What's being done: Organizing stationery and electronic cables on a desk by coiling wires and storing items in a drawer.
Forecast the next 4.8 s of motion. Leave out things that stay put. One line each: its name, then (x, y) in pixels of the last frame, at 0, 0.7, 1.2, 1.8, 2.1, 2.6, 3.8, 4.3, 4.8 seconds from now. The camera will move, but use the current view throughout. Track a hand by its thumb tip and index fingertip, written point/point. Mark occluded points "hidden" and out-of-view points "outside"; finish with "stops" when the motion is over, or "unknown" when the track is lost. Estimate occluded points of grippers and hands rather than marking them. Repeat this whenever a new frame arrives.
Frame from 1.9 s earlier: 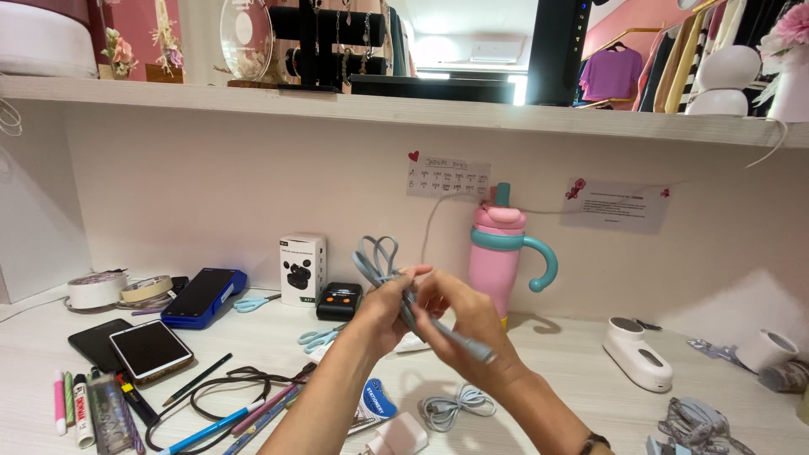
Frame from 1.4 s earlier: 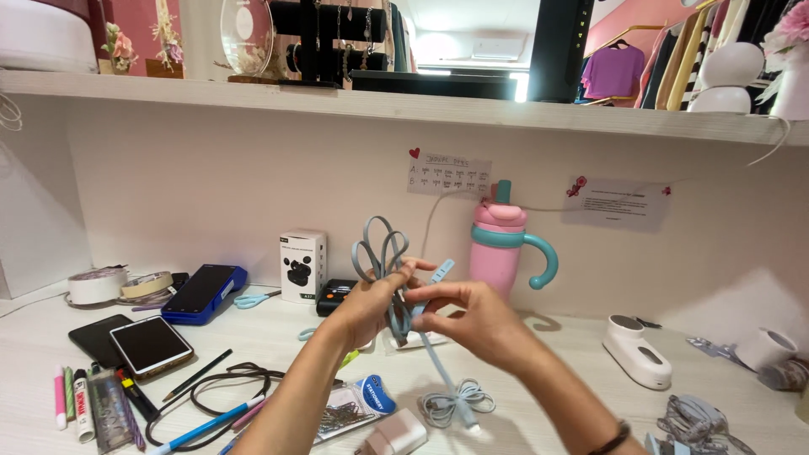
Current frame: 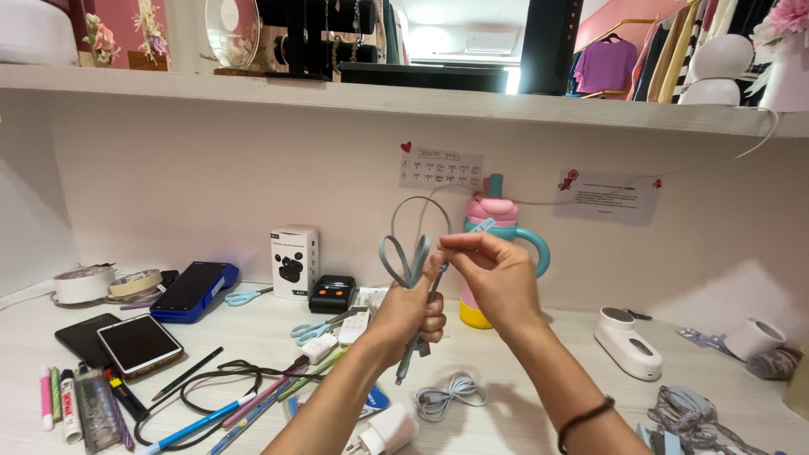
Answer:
flat blue-gray cable with strap: (417, 278) (455, 274) (430, 283) (379, 268) (359, 265) (385, 276) (388, 288) (401, 281) (434, 330)
left hand: (431, 252)/(433, 287) (482, 268)/(475, 296) (463, 269)/(479, 297) (397, 245)/(402, 257) (367, 229)/(390, 267) (366, 233)/(403, 271) (423, 274)/(422, 284) (432, 309)/(435, 267) (428, 352)/(421, 336)
right hand: (449, 254)/(447, 242) (499, 224)/(497, 216) (472, 254)/(470, 237) (423, 345)/(401, 311) (392, 352)/(380, 336) (391, 290)/(395, 294) (414, 313)/(420, 317) (428, 288)/(449, 303) (423, 311)/(432, 314)

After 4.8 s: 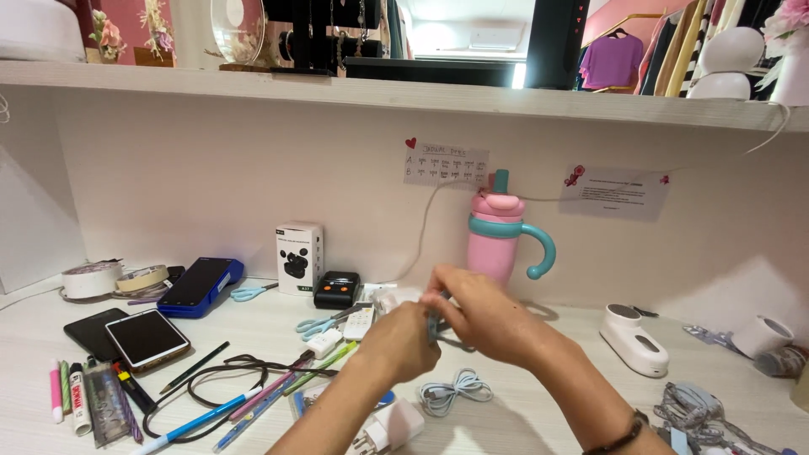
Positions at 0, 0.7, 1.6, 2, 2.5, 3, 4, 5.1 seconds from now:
flat blue-gray cable with strap: (435, 326) (462, 313) (464, 338) (479, 365) (385, 238) (417, 260) (434, 259) (406, 267)
left hand: (428, 349)/(421, 333) (488, 369)/(487, 328) (453, 371)/(438, 369) (449, 388)/(434, 385) (415, 259)/(403, 271) (437, 289)/(432, 293) (447, 288)/(446, 287) (386, 247)/(402, 307)
right hand: (424, 306)/(433, 310) (481, 287)/(458, 286) (500, 303)/(476, 310) (486, 293)/(479, 315) (438, 246)/(440, 253) (449, 260)/(437, 262) (457, 278)/(450, 296) (420, 297)/(422, 276)

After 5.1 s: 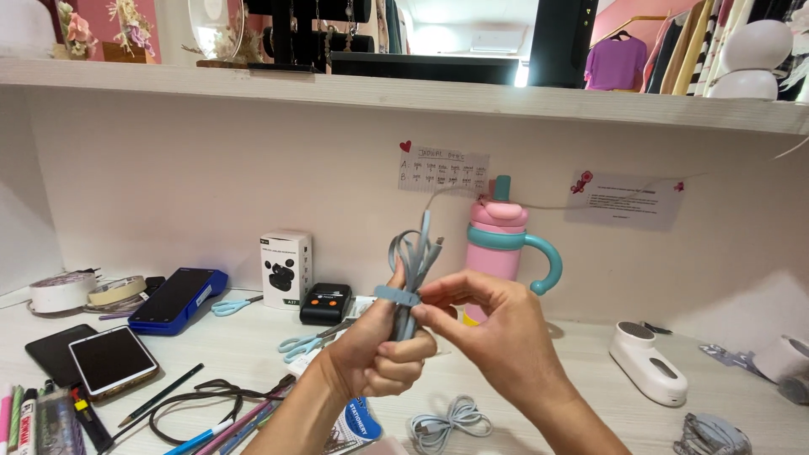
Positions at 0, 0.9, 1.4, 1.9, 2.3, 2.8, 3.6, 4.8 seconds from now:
flat blue-gray cable with strap: (408, 281) (416, 272) (413, 270) (421, 272) (426, 276) (456, 279) (474, 277) (484, 259)
left hand: (387, 259)/(404, 322) (412, 268)/(418, 329) (422, 273)/(429, 310) (437, 282)/(434, 313) (434, 285)/(431, 318) (459, 288)/(457, 326) (484, 302)/(470, 307) (488, 274)/(487, 294)
right hand: (422, 313)/(425, 291) (426, 304)/(423, 309) (426, 314)/(419, 311) (430, 327)/(435, 318) (431, 329)/(436, 321) (479, 331)/(478, 312) (490, 322)/(500, 311) (498, 297)/(526, 292)

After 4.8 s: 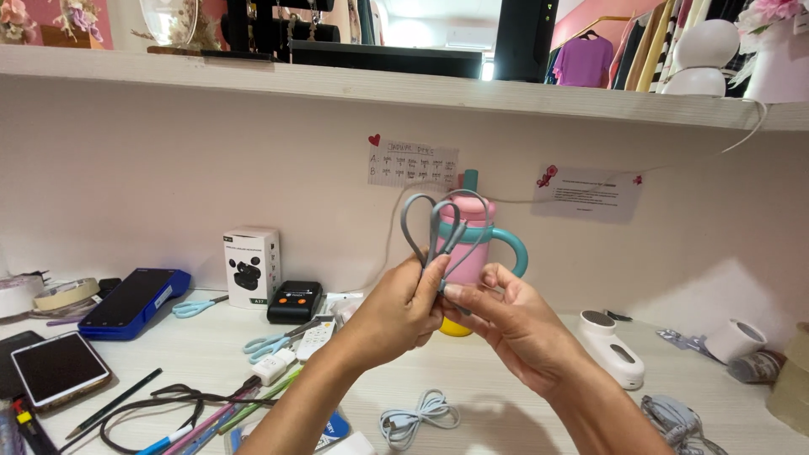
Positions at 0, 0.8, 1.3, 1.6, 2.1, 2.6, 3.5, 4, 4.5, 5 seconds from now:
flat blue-gray cable with strap: (442, 250) (444, 254) (413, 231) (420, 248) (443, 273) (405, 294) (440, 368) (446, 414) (434, 422) (434, 422)
left hand: (446, 265)/(447, 285) (454, 274)/(447, 267) (422, 242)/(435, 272) (409, 233)/(446, 275) (430, 315)/(425, 282) (412, 334)/(395, 301) (471, 386)/(441, 351) (421, 439)/(414, 400) (422, 434)/(405, 414) (227, 380)/(226, 366)
right hand: (456, 287)/(484, 282) (458, 294)/(502, 290) (442, 294)/(471, 294) (472, 260)/(477, 258) (399, 302)/(446, 254) (412, 270)/(429, 259) (462, 319)/(461, 331) (448, 358)/(454, 370) (439, 378)/(448, 370) (344, 359)/(351, 358)

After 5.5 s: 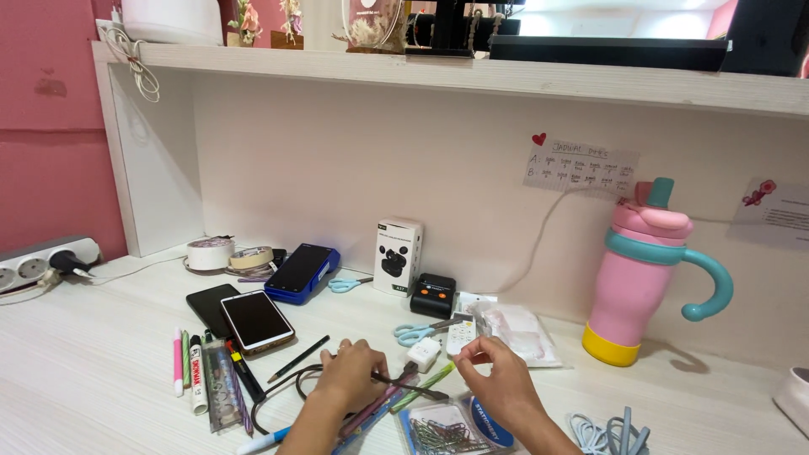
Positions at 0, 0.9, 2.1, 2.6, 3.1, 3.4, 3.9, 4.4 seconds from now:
black USB cable: (377, 377) (422, 317) outside outside outside outside (637, 416) (609, 303)
small white charger plug: (423, 353) hidden (583, 268) (491, 271) (513, 398) (510, 411) (530, 420) (567, 437)
left hand: (383, 390)/(382, 383) (504, 281)/(514, 270) (575, 268)/(586, 272) (488, 270)/(489, 274) (507, 397)/(485, 392) (503, 407)/(476, 409) (593, 319)/(595, 345) (566, 293)/(567, 297)
right hand: (459, 359)/(469, 365) (538, 255)/(493, 283) (597, 294)/(599, 342) (629, 311)/(598, 335) (645, 351)/(601, 359) (644, 344)/(609, 357) (671, 304)/(633, 305) (732, 301)/(718, 309)

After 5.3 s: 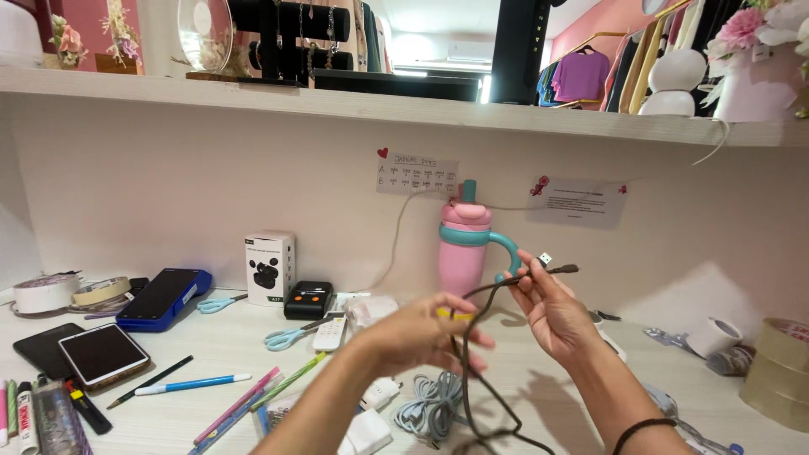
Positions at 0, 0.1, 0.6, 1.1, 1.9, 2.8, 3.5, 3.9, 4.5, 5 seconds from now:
black USB cable: (466, 348) (477, 347) (438, 384) (409, 353) (397, 343) (426, 335) (462, 338) (443, 320) (393, 274) (376, 272)
left hand: (472, 316)/(471, 313) (483, 329)/(485, 337) (460, 296)/(467, 325) (423, 272)/(450, 304) (408, 255)/(425, 270) (377, 257)/(395, 267) (477, 327)/(476, 330) (471, 306)/(469, 306) (380, 227)/(396, 244) (355, 227)/(370, 237)
right hand: (536, 263)/(520, 259) (533, 265)/(519, 258) (491, 273)/(483, 281) (532, 357)/(552, 330) (470, 302)/(457, 312) (465, 308)/(493, 339) (471, 281)/(453, 291) (469, 267)/(451, 265) (397, 317)/(404, 275) (427, 300)/(419, 319)

